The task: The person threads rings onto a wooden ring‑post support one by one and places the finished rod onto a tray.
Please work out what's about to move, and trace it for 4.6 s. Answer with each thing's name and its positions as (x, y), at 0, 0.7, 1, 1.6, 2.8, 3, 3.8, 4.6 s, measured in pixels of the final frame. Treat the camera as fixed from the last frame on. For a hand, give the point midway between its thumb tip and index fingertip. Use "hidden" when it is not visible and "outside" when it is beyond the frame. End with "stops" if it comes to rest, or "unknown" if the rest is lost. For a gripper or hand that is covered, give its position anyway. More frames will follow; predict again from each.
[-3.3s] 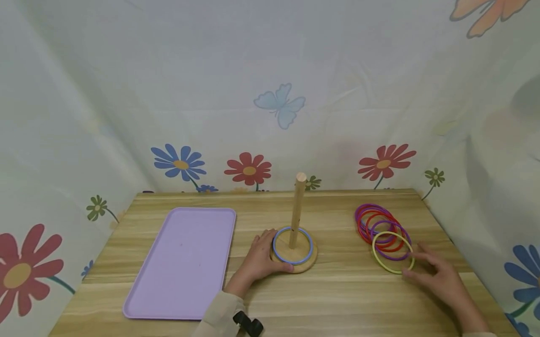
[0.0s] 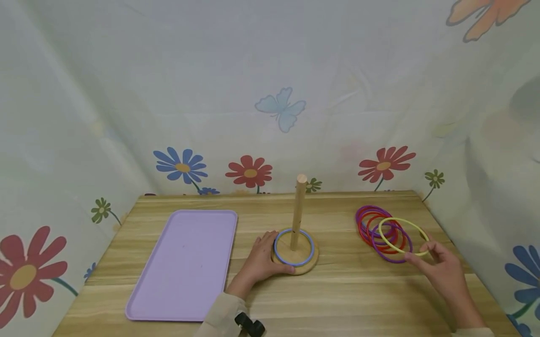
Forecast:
yellow-green ring: (403, 237) (400, 227) (395, 221) (385, 209) (374, 188) (371, 184) (352, 178) (323, 178)
right hand: (404, 251) (403, 242) (397, 234) (390, 225) (380, 207) (377, 203) (360, 196) (331, 195)

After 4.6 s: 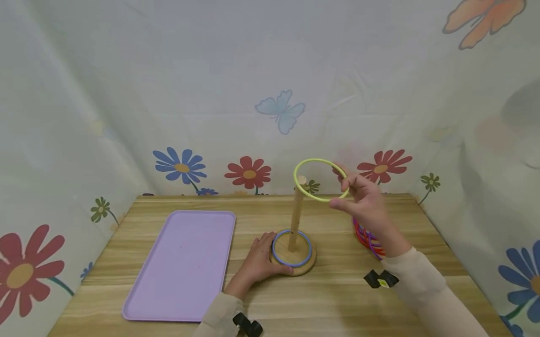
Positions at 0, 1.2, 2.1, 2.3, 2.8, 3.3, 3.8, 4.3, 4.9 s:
yellow-green ring: (321, 180) (304, 201) (302, 222) (301, 226) (298, 236) (296, 239) (294, 245) stops
right hand: (329, 196) (310, 218) (304, 235) (302, 237) (299, 240) (296, 242) (293, 244) stops

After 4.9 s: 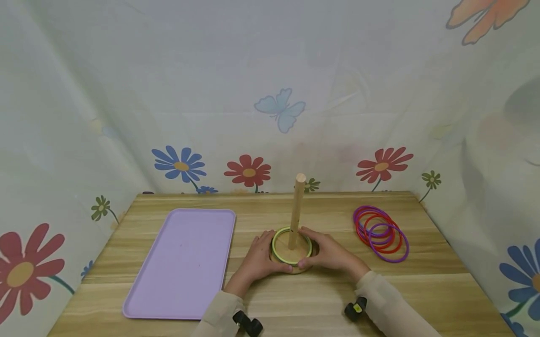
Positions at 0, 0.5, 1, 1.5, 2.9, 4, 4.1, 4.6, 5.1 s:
purple ring: (389, 242) (389, 242) (389, 242) (389, 242) (390, 243) (391, 244) (392, 244) (398, 241) (405, 241)
right hand: (291, 244) (301, 241) (329, 238) (356, 240) (386, 258) (388, 260) (389, 259) (393, 255) (399, 253)

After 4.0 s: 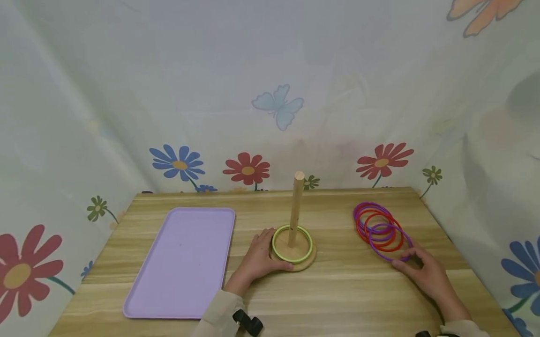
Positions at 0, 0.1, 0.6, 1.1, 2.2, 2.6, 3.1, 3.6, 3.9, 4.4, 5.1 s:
purple ring: (391, 242) (392, 241) (399, 238) (405, 238) (398, 236) (396, 232) (392, 226) (391, 219) (387, 215) (379, 208) (369, 198)
right hand: (389, 257) (389, 256) (394, 252) (399, 251) (393, 249) (392, 245) (390, 241) (389, 233) (387, 229) (380, 222) (371, 214)

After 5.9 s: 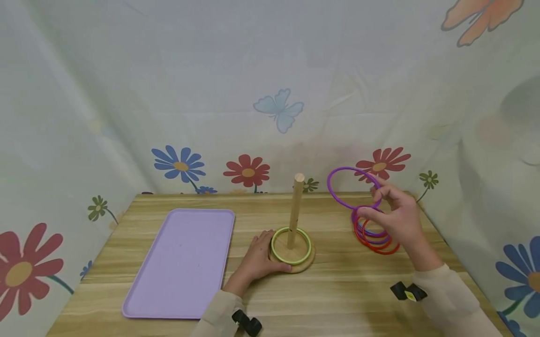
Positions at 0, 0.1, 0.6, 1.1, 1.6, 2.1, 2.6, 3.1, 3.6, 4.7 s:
purple ring: (354, 188) (354, 187) (343, 178) (325, 177) (311, 183) (303, 196) (298, 204) (297, 211) (296, 219) (294, 233)
right hand: (360, 207) (360, 205) (350, 196) (333, 196) (319, 201) (310, 212) (305, 220) (303, 227) (301, 234) (298, 246)

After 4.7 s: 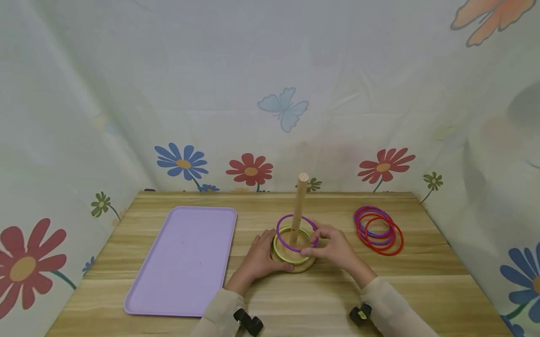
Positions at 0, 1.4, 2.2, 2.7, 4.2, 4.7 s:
purple ring: (297, 233) (294, 244) stops
right hand: (301, 246) (296, 253) (312, 241) (355, 236) (386, 253) (389, 247)

